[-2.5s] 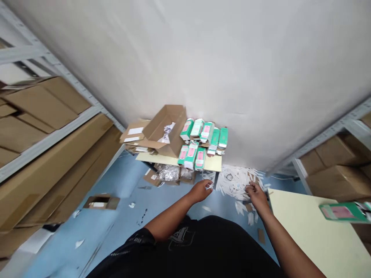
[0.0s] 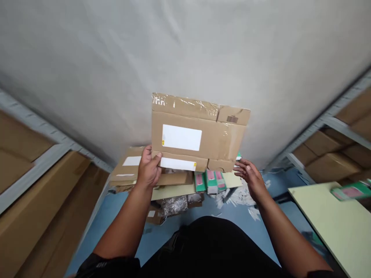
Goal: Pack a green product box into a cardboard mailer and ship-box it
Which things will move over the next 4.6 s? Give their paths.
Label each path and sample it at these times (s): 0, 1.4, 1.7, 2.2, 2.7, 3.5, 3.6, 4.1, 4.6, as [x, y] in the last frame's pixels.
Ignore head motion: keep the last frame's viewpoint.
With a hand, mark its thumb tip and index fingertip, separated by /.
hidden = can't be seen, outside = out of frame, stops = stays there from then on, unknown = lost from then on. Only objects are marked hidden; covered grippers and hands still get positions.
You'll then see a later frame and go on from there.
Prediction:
brown cardboard mailer: [198, 135] outside outside outside outside outside outside outside outside
right hand: [246, 166]/[240, 161] outside outside outside outside outside outside outside outside

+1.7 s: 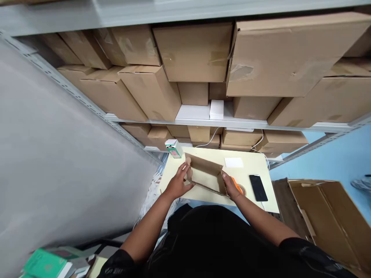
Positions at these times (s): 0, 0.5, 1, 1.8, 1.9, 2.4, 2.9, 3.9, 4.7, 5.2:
brown cardboard mailer: [206, 175] [202, 178] [202, 176] [203, 174] [203, 173] [199, 173] [198, 174] [200, 175] [197, 172] [202, 171]
orange and blue tape dispenser: [238, 187] [238, 187] [238, 187] [231, 182] [231, 180] [206, 172] [204, 171] [200, 174] [204, 172] [204, 171]
left hand: [193, 184]/[189, 165] [190, 181]/[185, 161] [190, 175]/[190, 170] [196, 173]/[200, 172] [196, 173]/[199, 173] [194, 164]/[198, 167] [193, 165]/[196, 170] [194, 168]/[195, 172] [184, 165]/[183, 167] [185, 165]/[186, 169]
right hand: [221, 173]/[215, 172] [217, 170]/[216, 170] [215, 174]/[219, 167] [232, 188]/[233, 188] [235, 185]/[236, 185] [210, 166]/[216, 176] [208, 166]/[215, 175] [204, 169]/[212, 177] [207, 168]/[217, 175] [206, 166]/[215, 174]

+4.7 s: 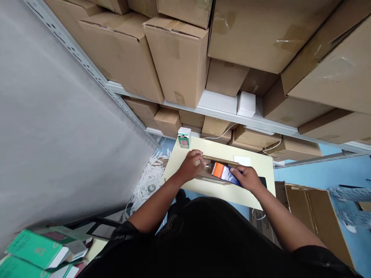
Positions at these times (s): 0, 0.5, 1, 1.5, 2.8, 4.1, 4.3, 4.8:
brown cardboard mailer: [215, 171] [217, 169] [217, 169] [218, 170] [217, 167] [222, 169] [222, 170] [219, 173]
orange and blue tape dispenser: [225, 172] [223, 170] [215, 166] [215, 166] [233, 165] [260, 178] [245, 177] [245, 183]
left hand: [205, 163]/[203, 164] [203, 161]/[203, 164] [198, 161]/[197, 165] [199, 163]/[198, 159] [207, 176]/[208, 155] [210, 177]/[221, 162] [211, 179]/[221, 164] [209, 180]/[218, 166]
right hand: [230, 169]/[239, 178] [228, 166]/[235, 176] [217, 161]/[224, 167] [217, 161]/[223, 166] [232, 159]/[239, 168] [261, 174]/[268, 182] [244, 172]/[249, 179] [239, 180]/[246, 180]

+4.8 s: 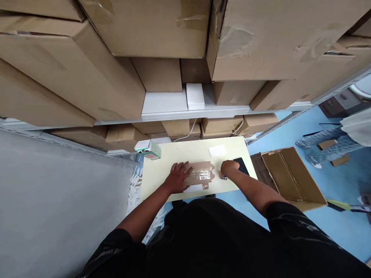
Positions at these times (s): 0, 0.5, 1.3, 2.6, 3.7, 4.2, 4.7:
brown cardboard mailer: [196, 175] [195, 175] [190, 169] [192, 180] outside outside outside
left hand: [189, 186]/[193, 168] [183, 170]/[178, 159] [176, 177]/[174, 176] [177, 188]/[176, 176] outside unknown
right hand: [218, 172]/[225, 169] [223, 171]/[225, 171] [206, 173]/[208, 172] unknown

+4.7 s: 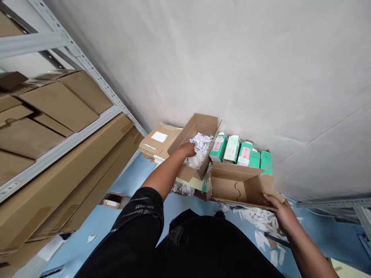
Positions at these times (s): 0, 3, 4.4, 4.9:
brown cardboard mailer: [239, 186] [226, 176] outside outside
crumpled white packing paper: hidden [220, 179] outside outside
left hand: [195, 155]/[195, 148] [188, 131]/[191, 130] outside outside
right hand: [265, 195]/[263, 194] [243, 191]/[244, 191] outside outside

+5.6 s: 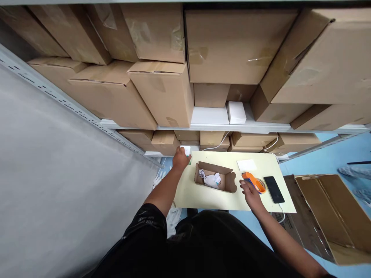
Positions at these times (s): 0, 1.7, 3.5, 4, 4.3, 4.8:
green product box: [185, 153] [213, 178] outside outside outside outside
brown cardboard mailer: [214, 178] [215, 177] outside outside outside outside
left hand: [189, 154]/[184, 151] [197, 176]/[194, 171] unknown

